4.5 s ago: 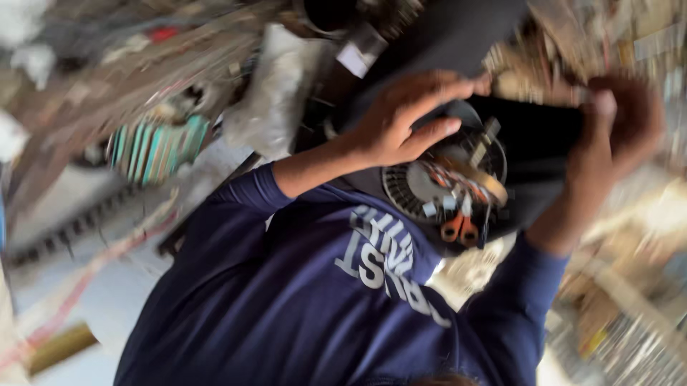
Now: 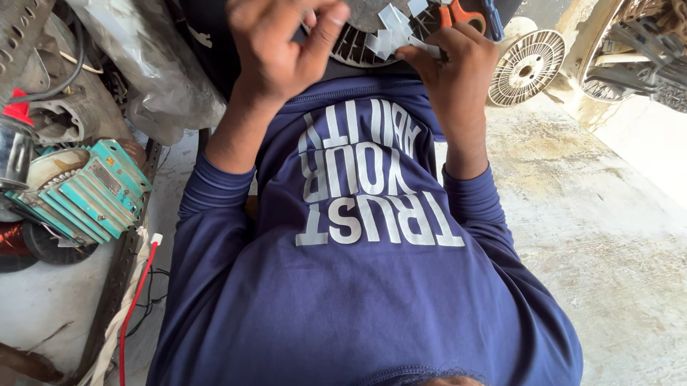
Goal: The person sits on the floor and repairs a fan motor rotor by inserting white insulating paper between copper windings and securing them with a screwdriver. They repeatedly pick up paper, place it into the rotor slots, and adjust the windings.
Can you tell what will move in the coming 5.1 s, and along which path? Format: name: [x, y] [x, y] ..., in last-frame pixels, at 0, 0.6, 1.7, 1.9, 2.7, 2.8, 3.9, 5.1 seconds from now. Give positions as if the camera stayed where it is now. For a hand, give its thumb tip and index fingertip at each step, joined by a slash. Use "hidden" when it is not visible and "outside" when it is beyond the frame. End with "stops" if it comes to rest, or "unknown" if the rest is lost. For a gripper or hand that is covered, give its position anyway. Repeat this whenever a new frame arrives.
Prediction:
small white insulating paper piece: [423, 47] [430, 65] [419, 43] [428, 34] [400, 62] [404, 60] outside outside
left hand: [345, 9]/[336, 9] [421, 75]/[405, 53] [407, 57]/[400, 56] [403, 52]/[397, 56] [404, 62]/[395, 64] [399, 58]/[389, 68] outside outside
right hand: [399, 50]/[433, 52] [436, 43]/[436, 65] [422, 49]/[417, 39] [426, 48]/[433, 36] [407, 61]/[411, 71] [405, 68]/[414, 66] outside outside

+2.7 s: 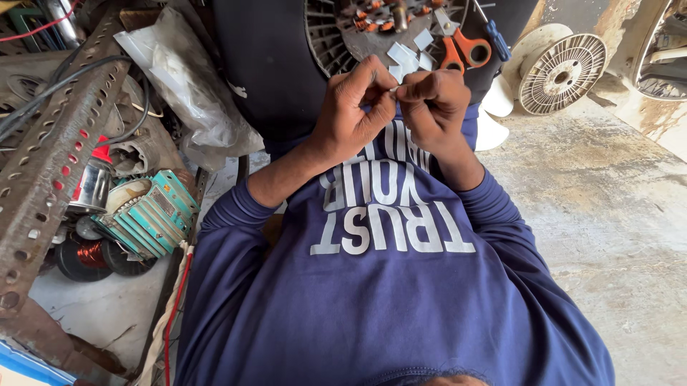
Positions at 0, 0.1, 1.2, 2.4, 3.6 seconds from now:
fan motor rotor with copper windings: [392, 12] [392, 12] outside outside outside
small white insulating paper piece: [394, 91] [394, 90] outside outside hidden
left hand: [395, 92]/[388, 95] [389, 89]/[382, 99] [426, 6]/outside outside outside
right hand: [402, 89]/[407, 97] [397, 97]/[404, 94] [421, 2]/outside outside outside

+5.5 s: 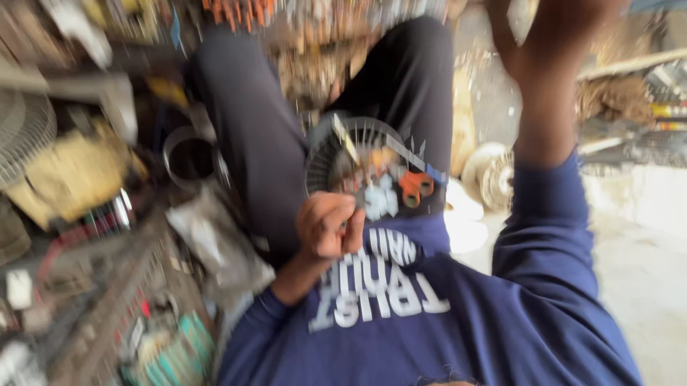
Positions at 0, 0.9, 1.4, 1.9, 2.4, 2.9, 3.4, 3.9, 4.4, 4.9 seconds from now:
fan motor rotor with copper windings: [367, 166] [367, 166] [367, 166] [348, 137] [344, 131] [341, 131] [348, 142] [357, 162] stops
small white insulating paper piece: hidden [368, 199] [363, 197] [374, 147] [362, 134] [355, 131] [360, 143] [363, 154] [367, 165] [367, 166]
left hand: [366, 204]/[355, 199] [365, 202]/[358, 205] [362, 195]/[355, 201] [346, 151]/[338, 131] [348, 145]/[348, 122] [359, 139]/[342, 118] [365, 158]/[338, 132] [364, 182]/[358, 175] [356, 183]/[351, 178] [360, 173]/[341, 165]
right hand: [473, 55]/[481, 50] [372, 196]/[372, 200] [366, 195]/[370, 200] [368, 152]/[379, 145] [355, 139]/[366, 129] [365, 128]/[363, 128] [358, 151]/[375, 137] [370, 171]/[385, 164] stops

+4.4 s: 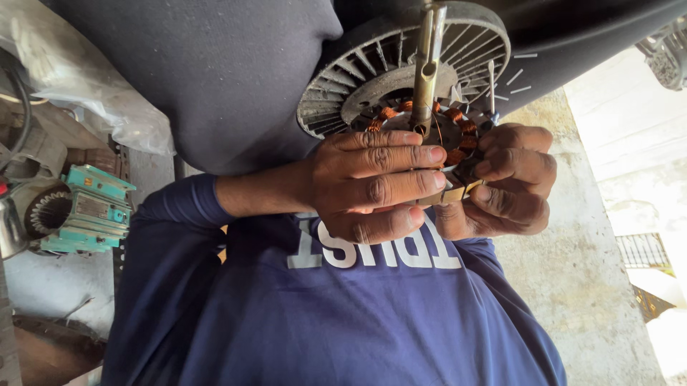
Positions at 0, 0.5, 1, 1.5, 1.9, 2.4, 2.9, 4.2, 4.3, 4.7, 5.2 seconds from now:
fan motor rotor with copper windings: [429, 148] [431, 149] [440, 151] [459, 183] [488, 225] [461, 195] [429, 204] hidden hidden hidden hidden
small white insulating paper piece: [449, 180] [447, 180] [448, 176] [481, 166] hidden hidden hidden hidden hidden hidden hidden
bunch of white insulating paper pieces: [424, 153] [424, 153] [424, 153] [424, 153] [424, 153] [424, 153] [424, 153] [424, 153] [424, 153] [429, 150] [422, 129]
left hand: [414, 212]/[416, 213] [430, 192]/[413, 186] [430, 180]/[418, 188] [458, 189]/[443, 154] [453, 220]/[488, 166] [431, 148]/[462, 122] [391, 197]/[377, 200] [401, 110]/[419, 114] [400, 134]/[406, 138] [406, 137]/[404, 101] [402, 112]/[391, 107]
right hand: [433, 186]/[476, 196] [440, 177]/[481, 193] [445, 196]/[482, 191] [489, 179]/[506, 175] [474, 194]/[493, 218] [467, 173]/[487, 198] [464, 153]/[477, 156] [431, 122]/[442, 115] [432, 117]/[445, 112] [443, 116]/[450, 121] [488, 105]/[491, 103]

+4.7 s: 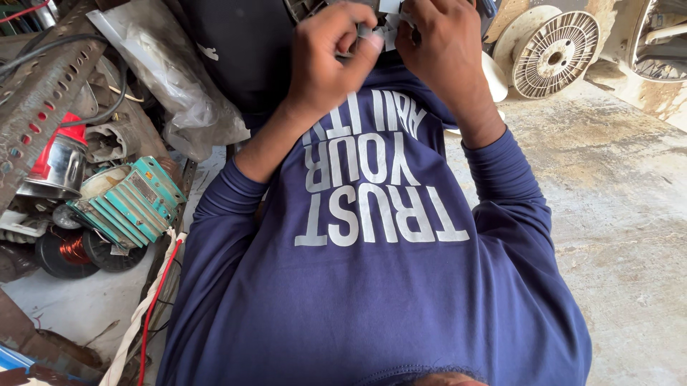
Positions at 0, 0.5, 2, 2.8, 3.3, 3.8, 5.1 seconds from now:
bunch of white insulating paper pieces: [386, 26] [387, 26] [454, 48] [470, 47] [388, 32] [363, 51] hidden
left hand: [378, 41]/[364, 9] [383, 46]/[366, 34] [384, 37]/[380, 24] [365, 41]/[363, 43] [331, 21]/[335, 45] [315, 31]/[359, 11] outside
right hand: [410, 24]/[411, 18] [453, 10]/[454, 5] [443, 25]/[437, 38] [462, 32]/[453, 44] [391, 33]/[391, 21] [400, 8]/outside unknown

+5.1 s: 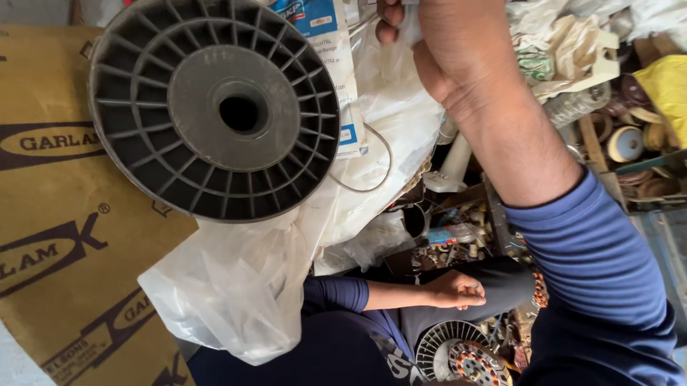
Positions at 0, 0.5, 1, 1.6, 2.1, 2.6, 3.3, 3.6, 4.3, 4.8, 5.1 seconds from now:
bunch of white insulating paper strips: hidden hidden hidden hidden hidden hidden hidden [157, 183] outside outside outside
left hand: [453, 281]/[454, 280] [451, 275]/[451, 273] [440, 268]/[438, 266] [427, 242]/[424, 240] [429, 249]/[425, 247] [442, 264]/[441, 259] [462, 247]/[463, 234] [472, 265]/[476, 247] [415, 299]/[395, 293] [418, 313]/[400, 305] outside/[425, 385]

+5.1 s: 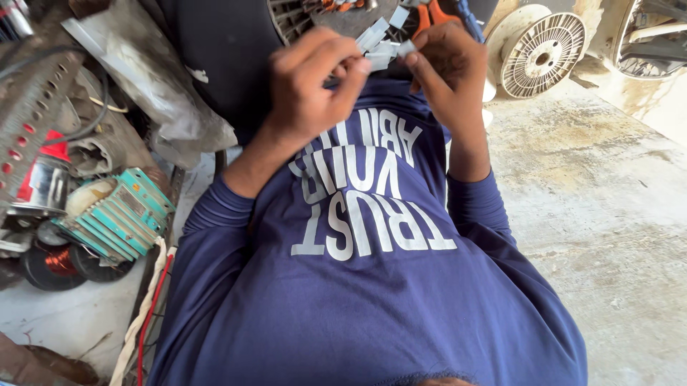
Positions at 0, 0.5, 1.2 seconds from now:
small white insulating paper piece: [406, 49] [396, 64] [368, 79]
left hand: [363, 60]/[357, 57] [392, 65]/[385, 60] [365, 78]/[356, 86]
right hand: [411, 50]/[419, 38] [399, 69]/[405, 72] [372, 93]/[377, 82]

